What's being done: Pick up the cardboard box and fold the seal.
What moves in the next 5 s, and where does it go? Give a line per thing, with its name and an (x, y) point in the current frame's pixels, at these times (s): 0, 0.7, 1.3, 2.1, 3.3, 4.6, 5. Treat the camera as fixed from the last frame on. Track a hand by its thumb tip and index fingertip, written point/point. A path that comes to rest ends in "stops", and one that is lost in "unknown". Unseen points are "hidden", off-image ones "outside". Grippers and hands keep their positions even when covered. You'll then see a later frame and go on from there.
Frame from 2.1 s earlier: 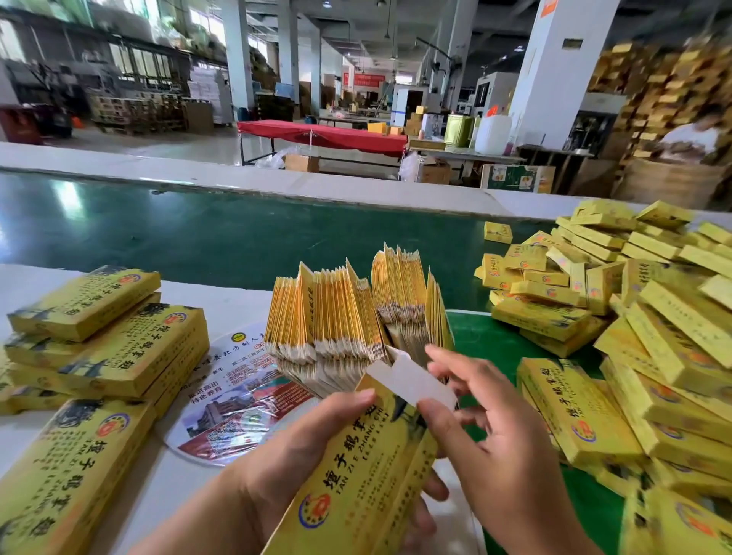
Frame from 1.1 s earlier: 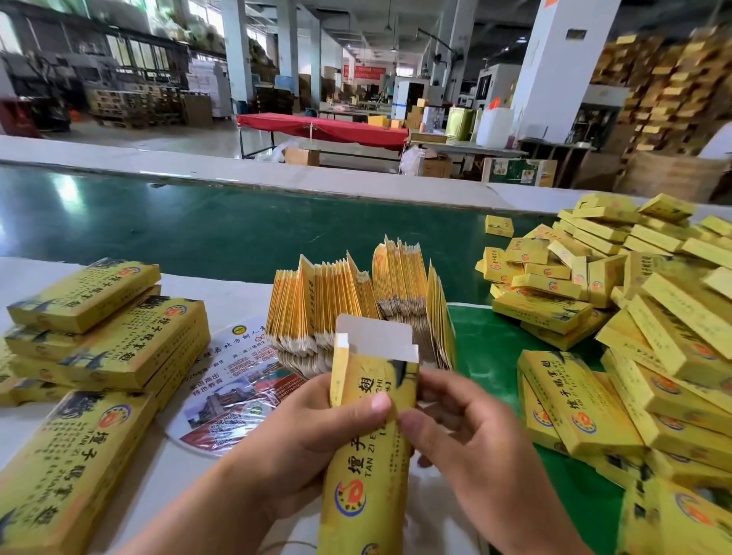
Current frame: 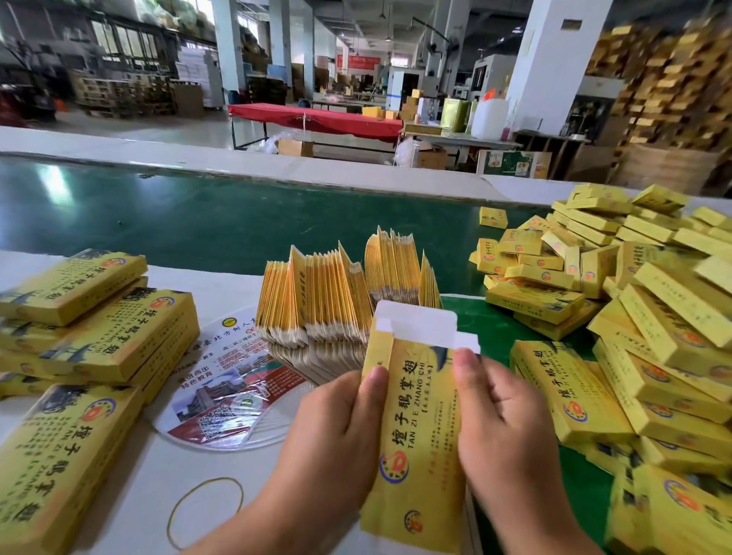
yellow printed cardboard box: (417, 429) (406, 431) (413, 460) (393, 469) (395, 430) (377, 409) (399, 428)
left hand: (385, 369)/(389, 412) (404, 389)/(419, 393) (418, 414)/(403, 370) (395, 397)/(384, 362) (462, 471)/(399, 356) (408, 439)/(382, 321) (448, 460)/(413, 335)
right hand: (460, 360)/(444, 407) (431, 381)/(427, 345) (437, 372)/(457, 419) (419, 397)/(407, 353) (425, 364)/(432, 389) (398, 396)/(385, 359) (440, 358)/(431, 365)

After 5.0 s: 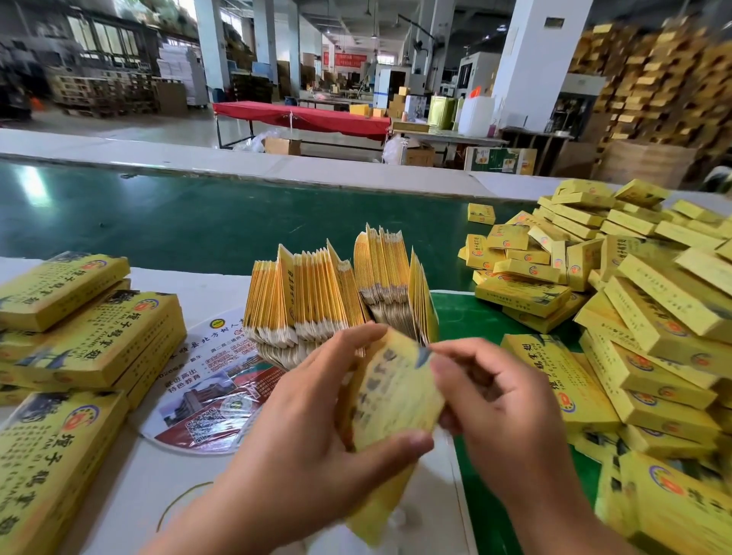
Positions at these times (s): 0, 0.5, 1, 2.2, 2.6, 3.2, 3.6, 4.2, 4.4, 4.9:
yellow printed cardboard box: (389, 423) (408, 394) (383, 409) (380, 421) (379, 418) (377, 425) (381, 424) (383, 406) (382, 407) (357, 393)
left hand: (438, 454)/(402, 331) (386, 403)/(383, 370) (373, 386)/(346, 323) (374, 383)/(368, 388) (370, 388)/(377, 348) (364, 381)/(368, 369) (391, 389)/(368, 328) (401, 455)/(378, 362) (398, 457)/(378, 360) (385, 420)/(359, 353)
right hand: (429, 352)/(421, 360) (436, 373)/(420, 404) (417, 383)/(426, 352) (405, 385)/(407, 398) (403, 392)/(406, 333) (408, 389)/(403, 365) (407, 374)/(409, 368) (408, 368)/(404, 376) (406, 374)/(403, 384) (370, 398)/(366, 348)

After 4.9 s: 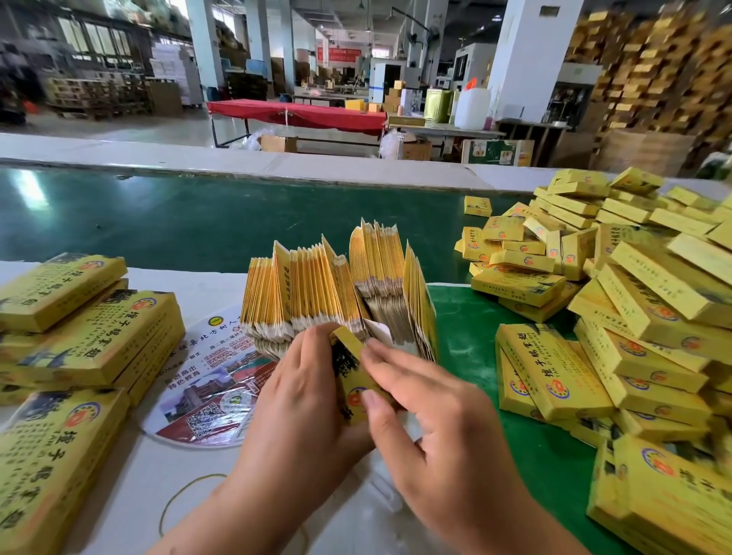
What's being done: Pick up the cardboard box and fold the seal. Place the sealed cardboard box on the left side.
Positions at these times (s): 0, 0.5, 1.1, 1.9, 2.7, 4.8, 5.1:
yellow printed cardboard box: (352, 383) (349, 357) outside (35, 432) stops
yellow printed cardboard box: hidden hidden hidden hidden (424, 308) (336, 438) (348, 426)
left hand: (381, 408)/(355, 345) (384, 406)/(344, 323) (15, 512)/outside (81, 463)/outside (400, 377)/(397, 342) unknown
right hand: (365, 388)/(361, 340) (433, 353)/(421, 332) (415, 373)/(395, 358) (422, 377)/(403, 376) (422, 354)/(425, 328) (391, 397)/(388, 400) (409, 375)/(406, 356)

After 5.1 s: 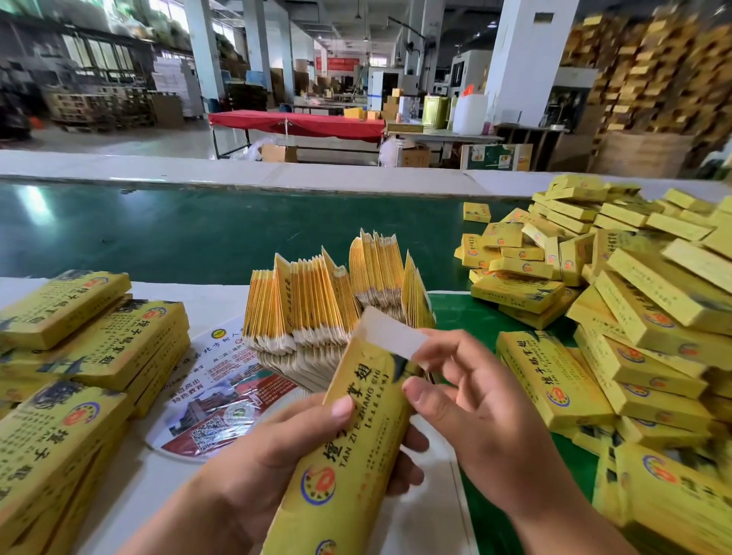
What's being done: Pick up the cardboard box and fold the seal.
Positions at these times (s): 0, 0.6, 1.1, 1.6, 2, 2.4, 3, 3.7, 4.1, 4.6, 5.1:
yellow printed cardboard box: (349, 441) (377, 418) (378, 441) (383, 428) (379, 444) (381, 456) (374, 461) (372, 470) (374, 470) (378, 415) (382, 403)
left hand: (393, 443)/(414, 435) (373, 403)/(399, 407) (349, 367)/(372, 385) (379, 387)/(381, 384) (378, 387)/(386, 387) (380, 410)/(366, 361) (375, 401)/(347, 332) (378, 402)/(359, 384) (368, 389)/(362, 387) (441, 468)/(380, 358) (404, 464)/(372, 362)
right hand: (408, 388)/(405, 368) (399, 379)/(389, 408) (405, 372)/(418, 429) (405, 376)/(409, 337) (401, 381)/(407, 384) (412, 385)/(423, 415) (392, 397)/(399, 332) (415, 380)/(388, 382) (399, 394)/(386, 384) (402, 377)/(405, 382) (415, 367)/(428, 401)

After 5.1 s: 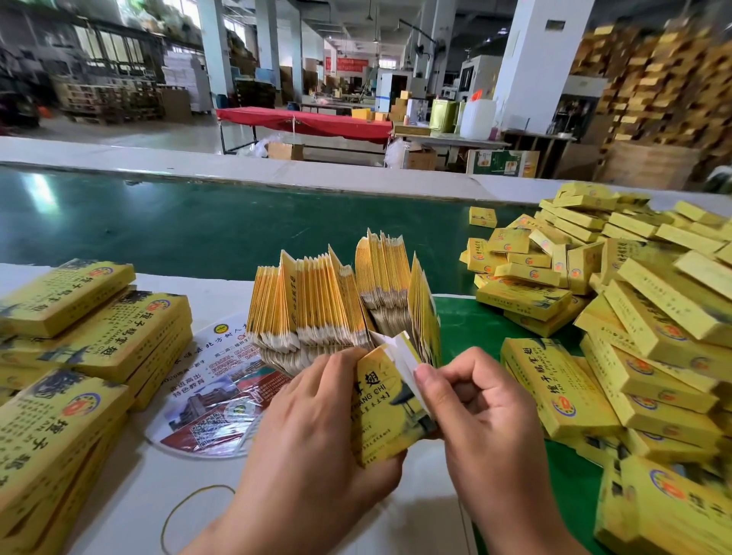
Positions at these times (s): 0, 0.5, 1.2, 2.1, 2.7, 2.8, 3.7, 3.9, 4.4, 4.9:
yellow printed cardboard box: (387, 406) (368, 402) (353, 396) (374, 389) (377, 412) (377, 414) (376, 421) (376, 422) (372, 431) (375, 431)
left hand: (408, 469)/(377, 364) (410, 442)/(367, 358) (385, 428)/(355, 361) (352, 397)/(357, 365) (365, 392)/(343, 338) (355, 395)/(346, 347) (361, 386)/(365, 388) (355, 389)/(343, 314) (358, 391)/(360, 376) (356, 386)/(360, 370)
right hand: (423, 370)/(434, 406) (389, 390)/(376, 350) (367, 409)/(360, 342) (441, 356)/(412, 360) (411, 392)/(414, 364) (406, 391)/(427, 352) (405, 382)/(408, 398) (402, 394)/(432, 330) (401, 402)/(393, 373) (405, 394)/(400, 372)

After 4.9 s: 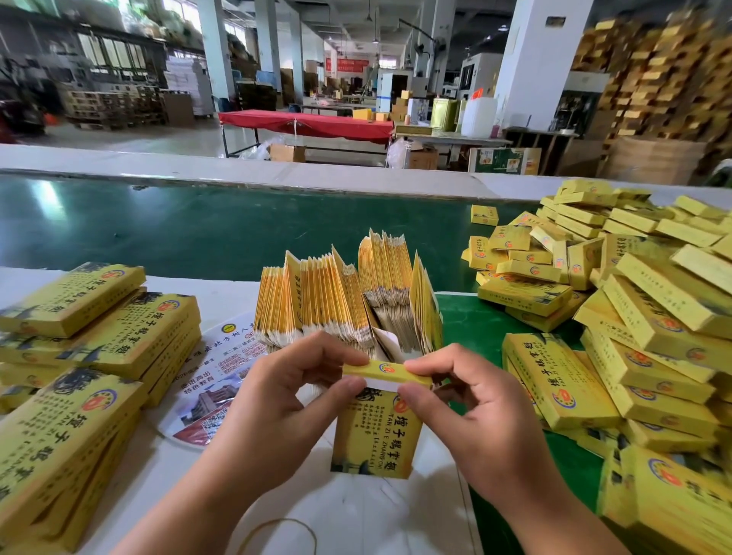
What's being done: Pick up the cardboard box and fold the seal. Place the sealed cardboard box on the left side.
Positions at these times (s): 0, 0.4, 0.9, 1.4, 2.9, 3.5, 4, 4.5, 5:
yellow printed cardboard box: (379, 421) (382, 403) (385, 399) (377, 399) (327, 422) (5, 427) outside (61, 389) (61, 389)
left hand: (360, 379)/(364, 364) (413, 409)/(371, 337) (402, 454)/(381, 359) (398, 441)/(373, 369) (272, 468)/(277, 434) outside (112, 458)/(15, 351) (116, 431)/(14, 330) (447, 404)/(437, 372)
right hand: (407, 385)/(403, 365) (413, 365)/(416, 371) (405, 370)/(397, 368) (394, 374)/(382, 357) (425, 386)/(405, 365) (398, 403)/(384, 384) (400, 421)/(381, 416) (447, 355)/(449, 352) (433, 362)/(427, 351)

